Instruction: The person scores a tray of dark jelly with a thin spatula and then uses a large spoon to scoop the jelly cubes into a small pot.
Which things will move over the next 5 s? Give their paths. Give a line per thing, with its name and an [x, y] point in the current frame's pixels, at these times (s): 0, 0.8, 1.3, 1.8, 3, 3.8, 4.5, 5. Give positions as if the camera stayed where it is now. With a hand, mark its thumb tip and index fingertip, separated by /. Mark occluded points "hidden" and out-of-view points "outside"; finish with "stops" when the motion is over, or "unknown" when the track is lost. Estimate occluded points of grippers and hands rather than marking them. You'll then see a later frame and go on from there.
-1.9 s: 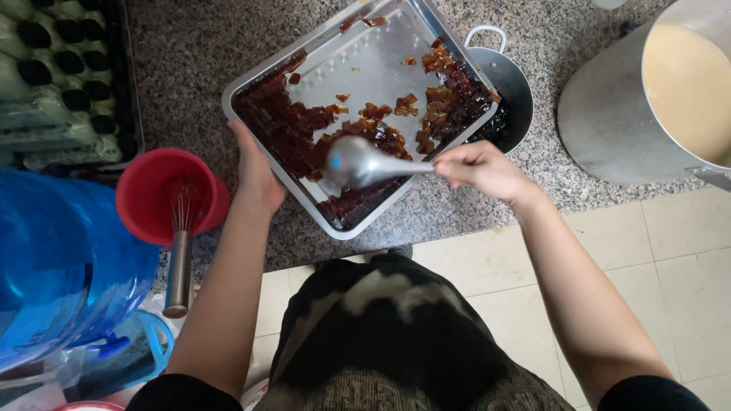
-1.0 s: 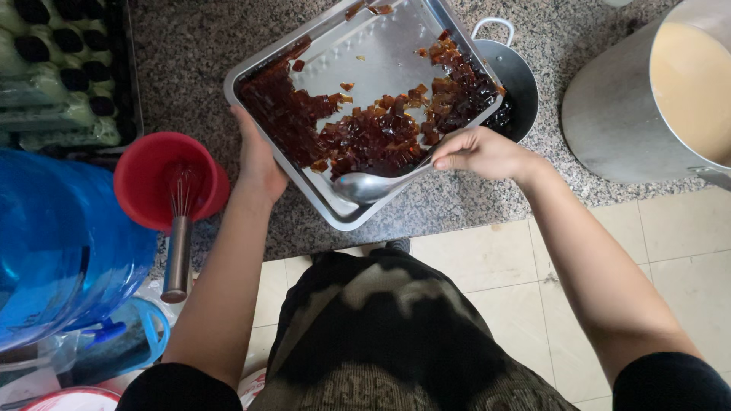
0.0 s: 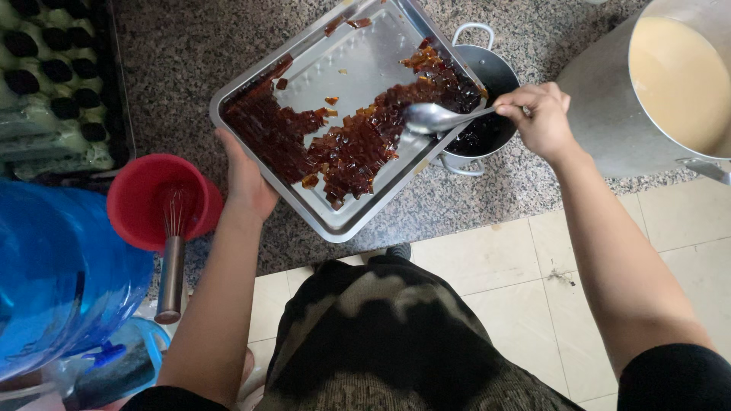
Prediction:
large metal spoon: [449, 116] [401, 152] [433, 122] [446, 107] [471, 111] [273, 126] [301, 161] [345, 168]
left hand: [217, 132]/[255, 120] [222, 134]/[259, 120] [222, 130]/[261, 114] [219, 132]/[255, 115] [214, 132]/[244, 123] [213, 140]/[254, 124] [210, 143]/[252, 127] [207, 142]/[253, 124]
right hand: [498, 110]/[496, 107] [451, 157]/[451, 157] [462, 167]/[462, 160] [465, 151]/[464, 136] [488, 151]/[488, 141] [312, 164]/[307, 173] [343, 194]/[337, 196] [382, 207]/[376, 205]

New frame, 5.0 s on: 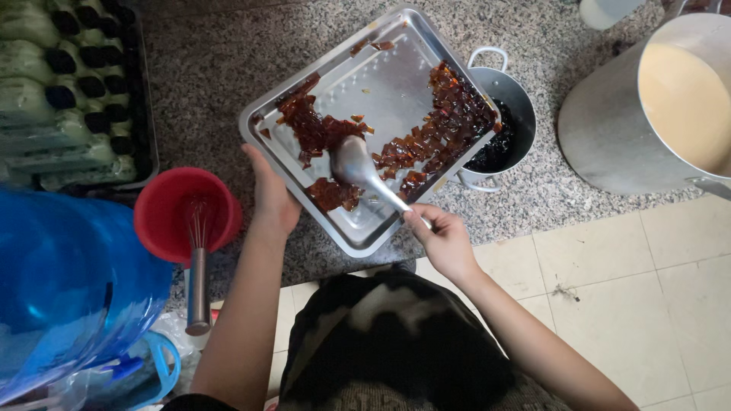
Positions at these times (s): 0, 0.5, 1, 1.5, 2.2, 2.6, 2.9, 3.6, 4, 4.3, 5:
rectangular metal tray: [370, 130] [368, 133] [369, 129] [365, 131] [366, 130] [367, 131] [373, 130] [377, 116] [374, 113] [371, 109] [367, 105]
large metal spoon: [370, 179] [372, 147] [337, 123] [351, 108] [296, 143] [348, 150] [397, 154] [423, 164] [459, 138] [483, 124] [399, 191]
left hand: [242, 149]/[282, 134] [243, 151]/[280, 136] [243, 144]/[279, 137] [242, 143]/[285, 131] [242, 144]/[286, 133] [248, 143]/[284, 131] [267, 141]/[297, 133] [310, 171]/[298, 141] [309, 170]/[302, 144] [308, 166]/[296, 138] [297, 150]/[286, 130]
right hand: [404, 218]/[398, 216] [410, 188]/[404, 192] [371, 162]/[365, 174] [377, 150]/[370, 157] [338, 180]/[332, 191] [378, 193]/[371, 193] [421, 191]/[417, 189] [468, 203]/[465, 194] [490, 178]/[491, 169] [511, 162]/[514, 154] [457, 216]/[451, 209]

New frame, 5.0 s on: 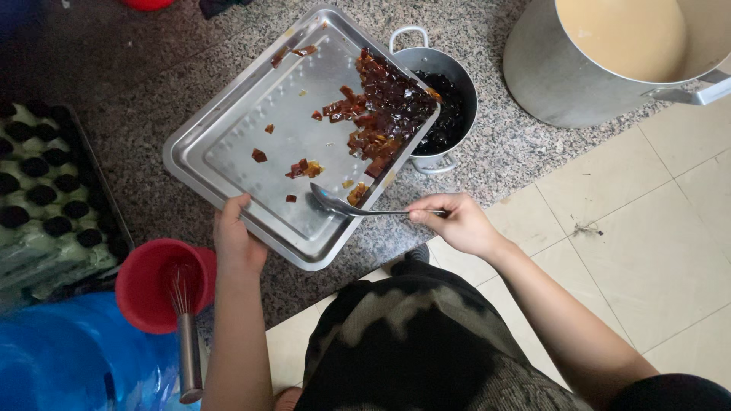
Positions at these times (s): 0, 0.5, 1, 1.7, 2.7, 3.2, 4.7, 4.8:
rectangular metal tray: [303, 137] [300, 140] [301, 136] [298, 139] [297, 130] [290, 121] [328, 43] [330, 42]
large metal spoon: [354, 209] [372, 114] [320, 95] [341, 79] [359, 176] [408, 141] [409, 121] [418, 115]
left hand: [245, 200]/[236, 184] [248, 201]/[233, 176] [249, 198]/[230, 172] [245, 197]/[232, 172] [243, 190]/[239, 166] [230, 170]/[235, 155] [277, 125]/[274, 90] [278, 125]/[275, 90]
right hand: [416, 217]/[410, 212] [403, 149]/[398, 153] [350, 116]/[344, 121] [362, 100]/[354, 106] [413, 201]/[403, 203] [451, 178]/[443, 179] [435, 160]/[429, 154] [443, 150]/[438, 145]

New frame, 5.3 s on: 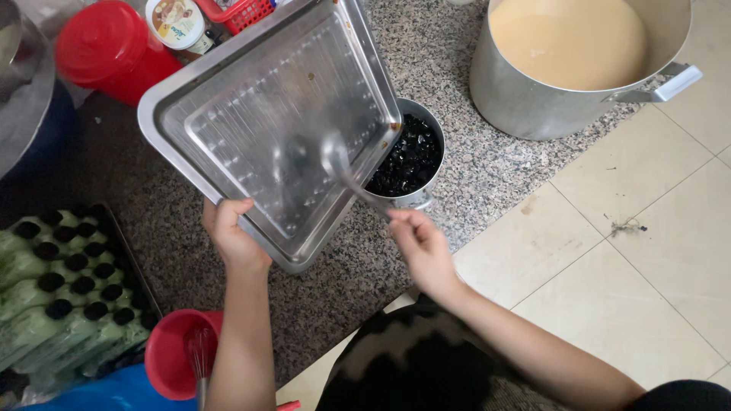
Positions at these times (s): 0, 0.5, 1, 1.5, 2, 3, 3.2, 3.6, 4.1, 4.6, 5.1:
rectangular metal tray: [278, 126] [277, 125] [285, 119] [280, 118] [274, 121] [214, 175] [206, 192] [193, 221] [40, 286] [62, 274] [176, 231]
large metal spoon: [351, 180] [386, 163] [383, 168] [421, 145] [413, 142] [427, 176] [424, 161] [422, 172] [291, 204] hidden hidden
small two-handled metal pot: [397, 152] [397, 152] [397, 152] [397, 152] [397, 152] [397, 152] [397, 152] [394, 150] [240, 207] [172, 246] [75, 303]
left hand: [241, 203]/[237, 171] [248, 213]/[244, 192] [256, 210]/[252, 195] [247, 215]/[246, 207] [243, 220]/[241, 213] [191, 277]/[195, 251] [192, 287]/[194, 258] [189, 316]/[183, 290] [44, 405]/[34, 372] [68, 385]/[64, 364] [153, 309]/[152, 293]
right hand: [397, 226]/[389, 221] [415, 199]/[409, 195] [412, 197]/[406, 199] [439, 172]/[433, 172] [436, 173]/[428, 174] [444, 158]/[446, 167] [458, 149]/[457, 151] [426, 192]/[420, 186] [300, 245]/[286, 227] [153, 316]/[146, 311] [360, 247]/[352, 243]

